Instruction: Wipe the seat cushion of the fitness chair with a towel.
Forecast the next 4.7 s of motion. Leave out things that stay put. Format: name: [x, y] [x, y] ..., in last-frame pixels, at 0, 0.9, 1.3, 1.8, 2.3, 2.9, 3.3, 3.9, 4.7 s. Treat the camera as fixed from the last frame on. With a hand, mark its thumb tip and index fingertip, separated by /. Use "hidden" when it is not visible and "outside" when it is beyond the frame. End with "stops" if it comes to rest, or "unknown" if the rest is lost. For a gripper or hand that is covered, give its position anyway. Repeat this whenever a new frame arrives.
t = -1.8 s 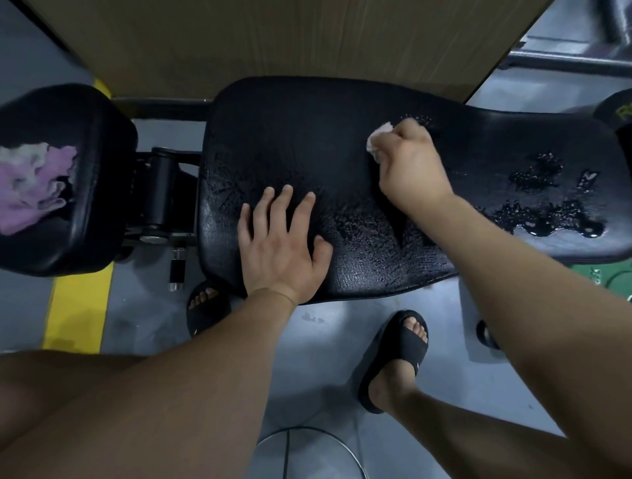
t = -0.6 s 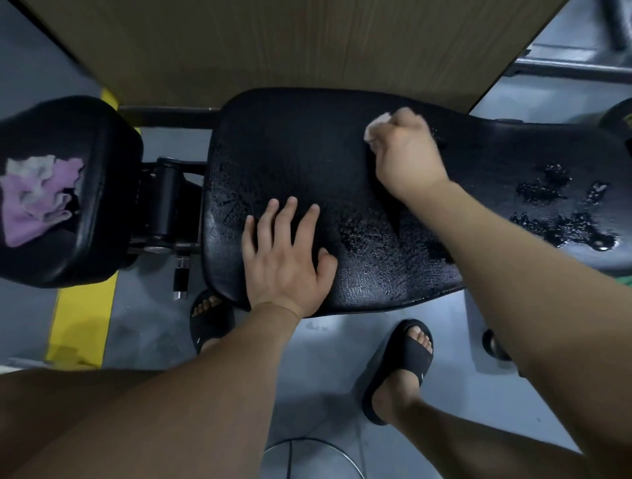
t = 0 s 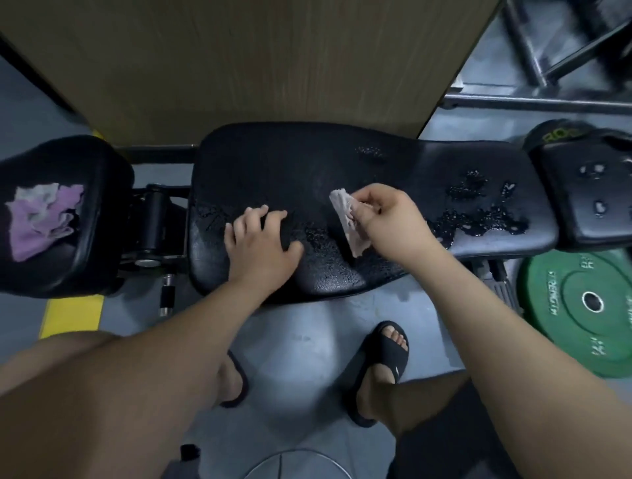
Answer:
small white towel: [349, 221] [303, 181] [347, 186] [320, 197] [330, 152] [325, 132] [298, 129] [346, 129] [316, 139]
left hand: [293, 239]/[282, 216] [292, 174]/[311, 165] [300, 175]/[296, 174] [279, 174]/[274, 164] [272, 187]/[266, 159] stops
right hand: [351, 200]/[350, 208] [327, 162]/[342, 149] [358, 167]/[367, 184] [323, 212]/[315, 197] [339, 161]/[336, 158] [313, 144]/[317, 132] [291, 140]/[288, 121] [335, 135]/[339, 120] [323, 149]/[323, 143]

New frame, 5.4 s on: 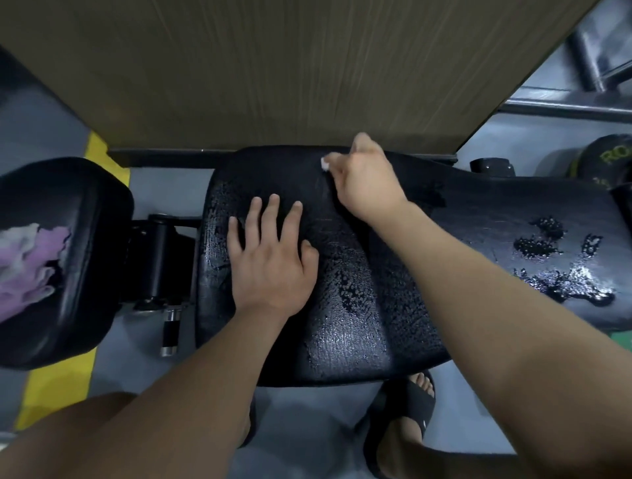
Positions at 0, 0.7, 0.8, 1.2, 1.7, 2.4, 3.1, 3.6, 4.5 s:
small white towel: [326, 163] [339, 183] [341, 190] [434, 159] [447, 168] [420, 240] [429, 178] [386, 172] [371, 170]
left hand: [303, 241]/[291, 203] [303, 240]/[292, 204] [303, 240]/[292, 204] [302, 239]/[291, 203] [303, 238]/[294, 202] [365, 280]/[353, 238] stops
right hand: [337, 166]/[331, 163] [345, 200]/[343, 197] [350, 202]/[350, 196] [438, 161]/[435, 166] [460, 169]/[453, 178] [430, 254]/[418, 242] [438, 196]/[427, 186] [401, 194]/[390, 173] [383, 195]/[355, 162]

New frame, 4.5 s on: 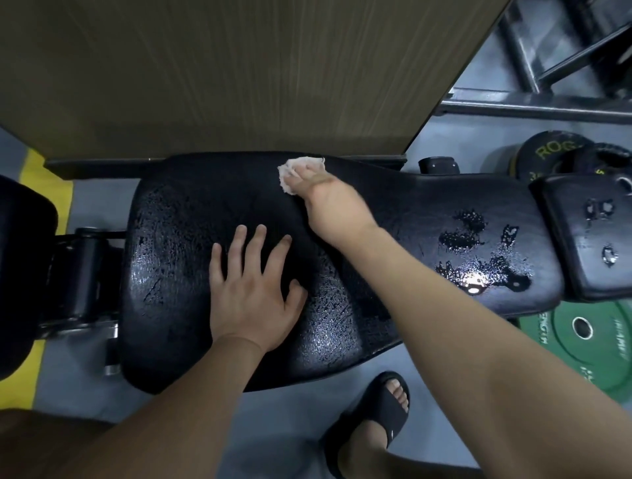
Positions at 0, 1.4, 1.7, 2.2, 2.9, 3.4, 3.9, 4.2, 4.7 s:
small white towel: [299, 173] [335, 239] [346, 235] [320, 268] [375, 265] [358, 312] [355, 339] [396, 320] [421, 311]
left hand: [291, 280]/[281, 237] [292, 277]/[281, 236] [293, 277]/[281, 237] [293, 276]/[280, 236] [292, 277]/[280, 237] [292, 292]/[282, 250] [304, 324]/[290, 281] [312, 304]/[299, 282] [321, 302]/[312, 260]
right hand: [312, 197]/[283, 166] [352, 259]/[329, 240] [355, 264]/[338, 239] [332, 299]/[313, 267] [380, 293]/[369, 261] [364, 347]/[352, 304] [355, 366]/[339, 328] [398, 346]/[385, 308] [433, 340]/[414, 306]

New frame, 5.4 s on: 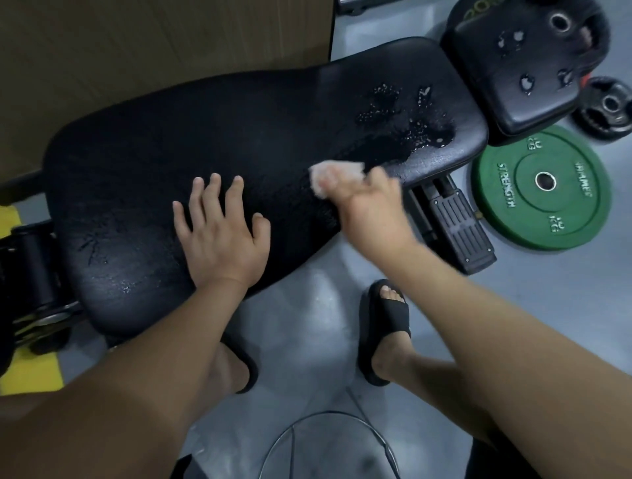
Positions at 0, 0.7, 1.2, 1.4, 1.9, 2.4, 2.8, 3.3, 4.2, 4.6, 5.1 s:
small white towel: [334, 177] [344, 156] [323, 163] [359, 151] [365, 135] [357, 122] [344, 120] [328, 105] [276, 84] [276, 78] [259, 76]
right hand: [352, 199]/[326, 170] [345, 187]/[334, 154] [327, 193]/[313, 163] [364, 178]/[351, 148] [374, 157]/[361, 134] [371, 147]/[361, 124] [357, 145]/[348, 123] [334, 133]/[334, 103] [292, 114]/[275, 84] [294, 104]/[273, 68] [281, 100]/[255, 64]

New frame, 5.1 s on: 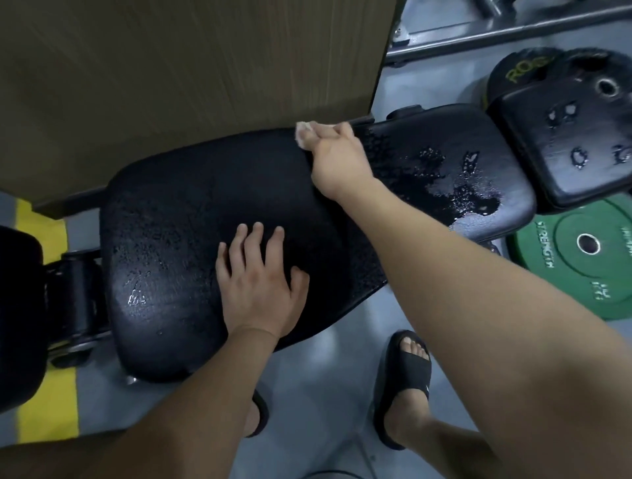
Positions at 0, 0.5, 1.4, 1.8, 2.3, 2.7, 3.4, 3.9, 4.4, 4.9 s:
small white towel: [309, 133] [346, 143] [372, 193] [401, 221] [412, 253] [426, 255] [425, 271] [455, 226] [502, 202] [516, 197]
left hand: [290, 267]/[273, 231] [288, 266]/[272, 230] [289, 265]/[273, 231] [292, 266]/[274, 234] [365, 251]/[361, 222] stops
right hand: [327, 156]/[306, 122] [356, 172]/[343, 136] [376, 227]/[361, 189] [401, 246]/[386, 214] [413, 286]/[396, 247] [423, 284]/[416, 243] [423, 275]/[420, 274] [453, 241]/[447, 239] [501, 214]/[499, 212] [519, 212]/[517, 200]

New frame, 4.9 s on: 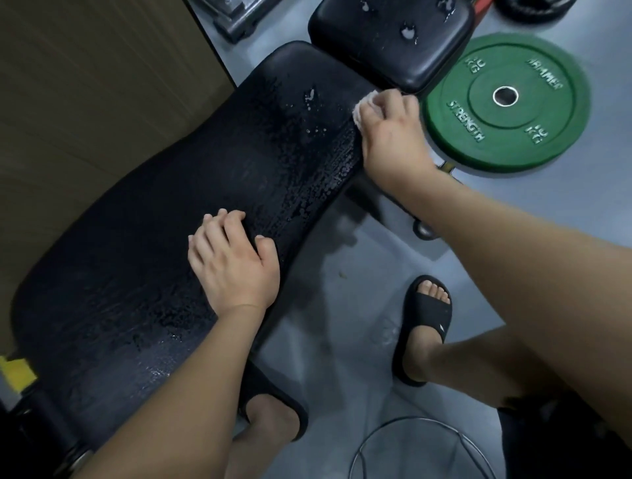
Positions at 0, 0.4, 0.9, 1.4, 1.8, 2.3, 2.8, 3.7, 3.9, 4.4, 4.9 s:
small white towel: [365, 109] [362, 96] [313, 115] [292, 137] [290, 126] [279, 121] [285, 72] [279, 49] [231, 98] [256, 72] [346, 88]
right hand: [374, 122]/[370, 110] [376, 111]/[368, 97] [330, 140]/[314, 123] [316, 146]/[291, 141] [318, 145]/[291, 138] [303, 128]/[278, 125] [309, 90]/[283, 80] [299, 69]/[282, 57] [258, 112]/[230, 101] [284, 82]/[257, 72] [355, 113]/[341, 85]

